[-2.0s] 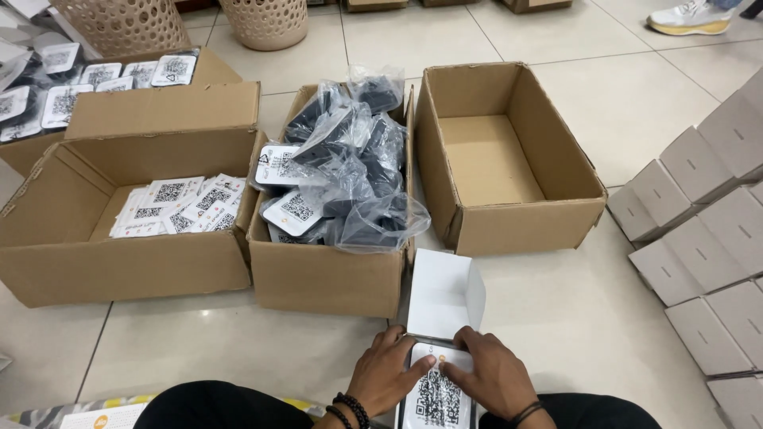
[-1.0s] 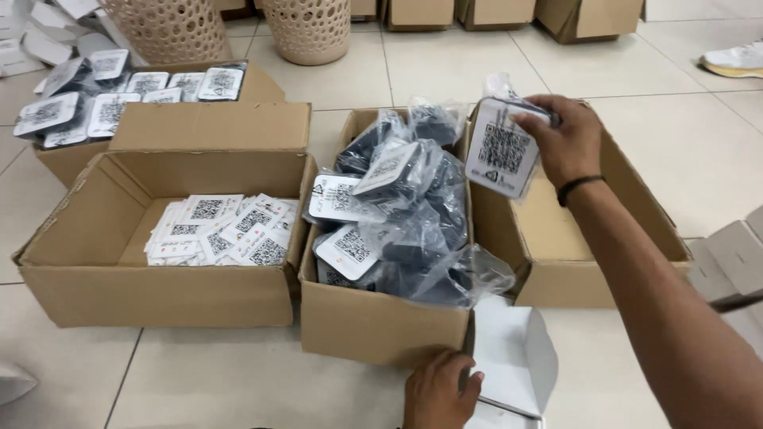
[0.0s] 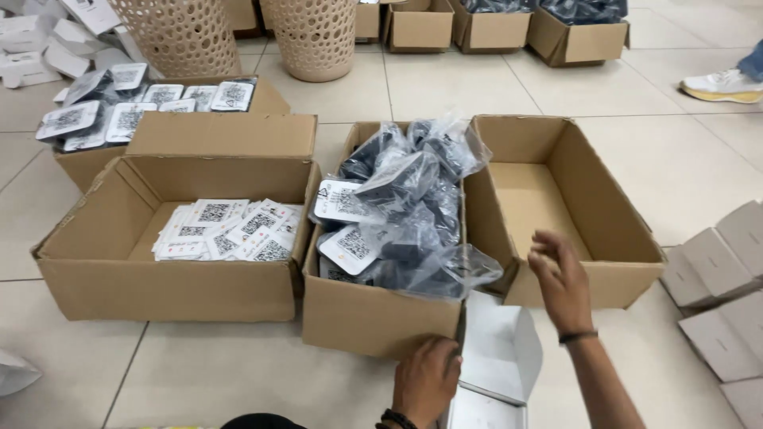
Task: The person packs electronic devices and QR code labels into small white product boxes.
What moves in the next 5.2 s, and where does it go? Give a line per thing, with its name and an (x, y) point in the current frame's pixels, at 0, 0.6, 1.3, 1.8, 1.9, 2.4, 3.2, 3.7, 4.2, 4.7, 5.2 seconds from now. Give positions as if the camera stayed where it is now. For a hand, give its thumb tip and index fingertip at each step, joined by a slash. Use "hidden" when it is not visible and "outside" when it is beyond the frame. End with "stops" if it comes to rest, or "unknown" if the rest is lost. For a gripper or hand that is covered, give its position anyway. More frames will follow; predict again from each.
white product box: (490, 393) (477, 407) outside outside outside outside outside (471, 396) (510, 389) (514, 395) (511, 397)
left hand: (462, 360)/(456, 346) (462, 367)/(451, 345) (462, 377)/(454, 337) (444, 391)/(454, 363) (456, 406)/(460, 372) (438, 392)/(461, 372) (461, 424)/(437, 364) (445, 383)/(430, 355) (471, 377)/(456, 360) (474, 386)/(460, 372) (466, 390)/(462, 347)
right hand: (533, 256)/(539, 236) (506, 384)/(518, 358) (546, 415)/(547, 364) (546, 428)/(538, 375) outside/(525, 384) (534, 426)/(522, 388) outside/(497, 390) (492, 384)/(506, 359) (551, 392)/(536, 374) (550, 397)/(545, 379) (539, 401)/(544, 377)

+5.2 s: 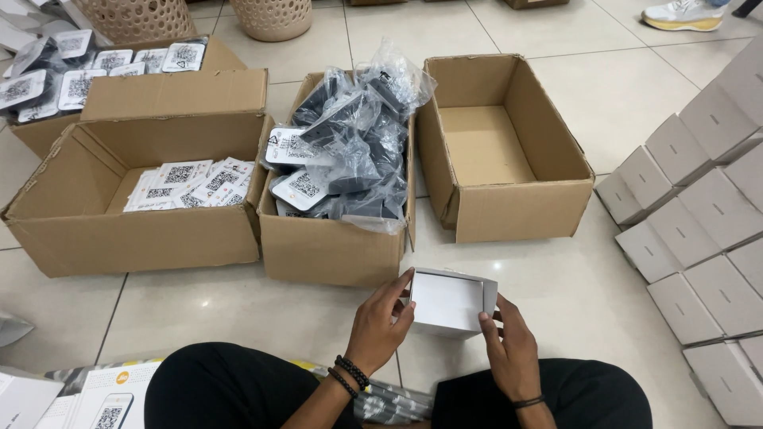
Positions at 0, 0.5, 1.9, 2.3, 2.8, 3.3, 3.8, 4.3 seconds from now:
white product box: (451, 304) (442, 312) outside outside hidden hidden hidden hidden
left hand: (415, 304)/(413, 270) (426, 311)/(409, 272) outside outside (415, 247)/(417, 208) (416, 229)/(415, 207) (500, 193)/(505, 162) (701, 174)/(734, 136)
right hand: (484, 311)/(493, 293) (468, 313)/(486, 288) (155, 372)/(144, 333) (325, 279)/(317, 261) (538, 250)/(534, 241) (543, 252)/(535, 245) (559, 252)/(553, 246) (612, 267)/(601, 259)

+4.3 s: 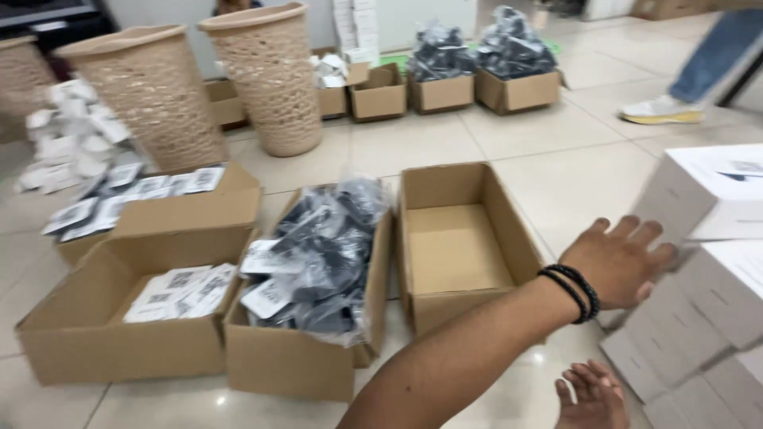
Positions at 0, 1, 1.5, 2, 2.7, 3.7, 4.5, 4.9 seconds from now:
white product box: (706, 191) (754, 208) (753, 233) (466, 395) outside outside outside outside
QR code label card: hidden hidden hidden hidden hidden outside outside (230, 292)
left hand: (643, 289)/(666, 251) (743, 243)/(717, 153) (714, 265)/(729, 175) (432, 426)/(434, 395) outside outside/(386, 386) (362, 426)/(362, 403) (222, 313)/(207, 303)
right hand: (606, 381)/(595, 370) (599, 409)/(583, 393) (601, 403)/(581, 392) (496, 403)/(486, 390) (427, 411)/(435, 400) outside outside/(422, 423) (321, 407)/(336, 374)

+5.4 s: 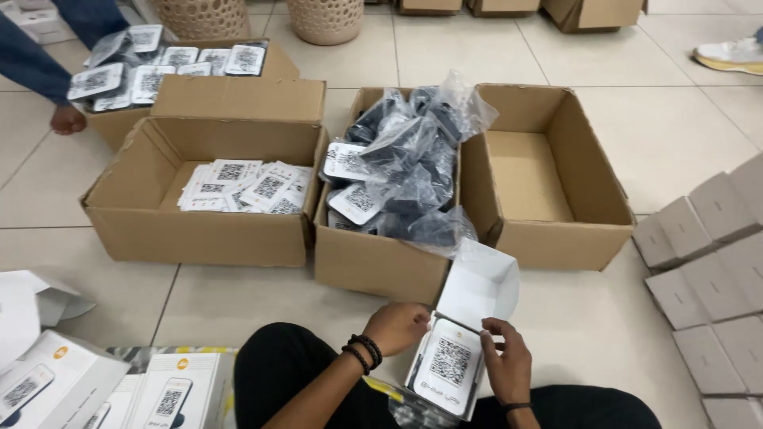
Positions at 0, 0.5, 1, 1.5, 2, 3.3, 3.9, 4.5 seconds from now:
white product box: (451, 357) (449, 361) (459, 364) (470, 356) (460, 343) (462, 359) (473, 360) (477, 357)
bagged QR code device: (448, 362) (456, 372) (460, 390) (432, 335) (359, 189) (360, 197) stops
left hand: (428, 321)/(427, 318) (440, 345)/(430, 316) (451, 372)/(443, 331) (414, 304)/(409, 287) (371, 198)/(376, 173) (451, 366)/(445, 298) (443, 309)/(449, 305) (451, 344)/(459, 311)
right hand: (488, 330)/(490, 320) (463, 356)/(477, 331) (458, 372)/(469, 332) (462, 336)/(464, 305) (449, 323)/(444, 310) (487, 336)/(501, 307) (544, 319)/(515, 315) (507, 370)/(530, 319)

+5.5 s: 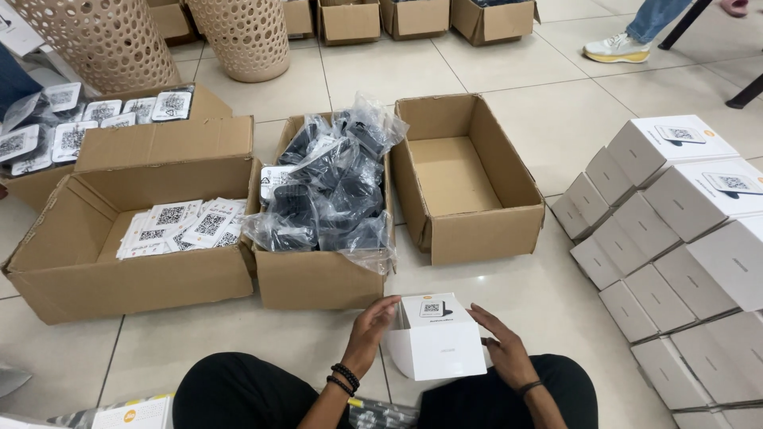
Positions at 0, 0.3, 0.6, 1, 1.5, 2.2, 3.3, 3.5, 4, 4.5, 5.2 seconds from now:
white product box: (435, 337) (433, 337) (426, 330) (432, 327) (432, 333) (434, 334) (430, 327) (429, 331) (430, 333) (265, 315) outside
left hand: (392, 310)/(400, 300) (411, 360)/(413, 332) (405, 347)/(404, 317) (403, 321)/(405, 304) (403, 313)/(405, 307) (404, 315)/(404, 307) (409, 305)/(406, 291) (413, 316)/(408, 301) (416, 334)/(400, 297) (230, 335)/(239, 306) outside
right hand: (481, 348)/(470, 310) (451, 355)/(447, 343) (449, 357)/(440, 322) (469, 317)/(465, 299) (472, 306)/(460, 306) (474, 304)/(459, 309) (472, 297)/(459, 301) (472, 304)/(456, 305) (452, 334)/(464, 311) (317, 361)/(325, 315) outside

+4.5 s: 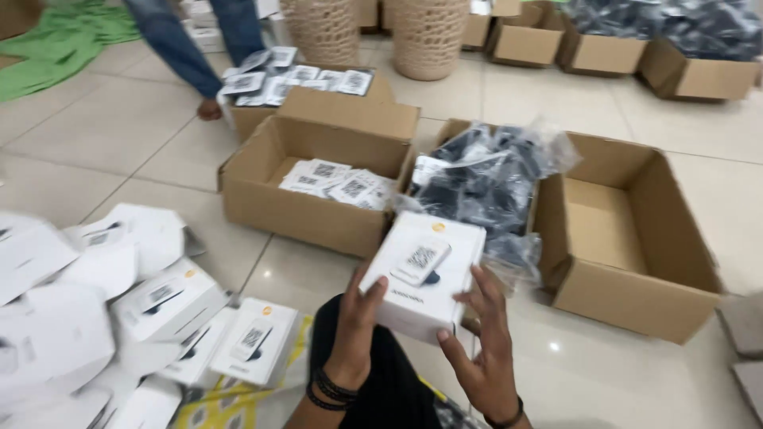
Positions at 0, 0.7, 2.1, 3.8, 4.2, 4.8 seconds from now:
white product box: (423, 273) outside hidden hidden hidden hidden
white product box: hidden hidden outside (486, 378) (497, 392) (491, 366)
left hand: (380, 279)/(384, 260) outside outside unknown
right hand: (444, 331)/(462, 296) (210, 355)/(207, 317) outside (488, 362)/(507, 333) (517, 350)/(513, 335) (507, 375)/(537, 354)

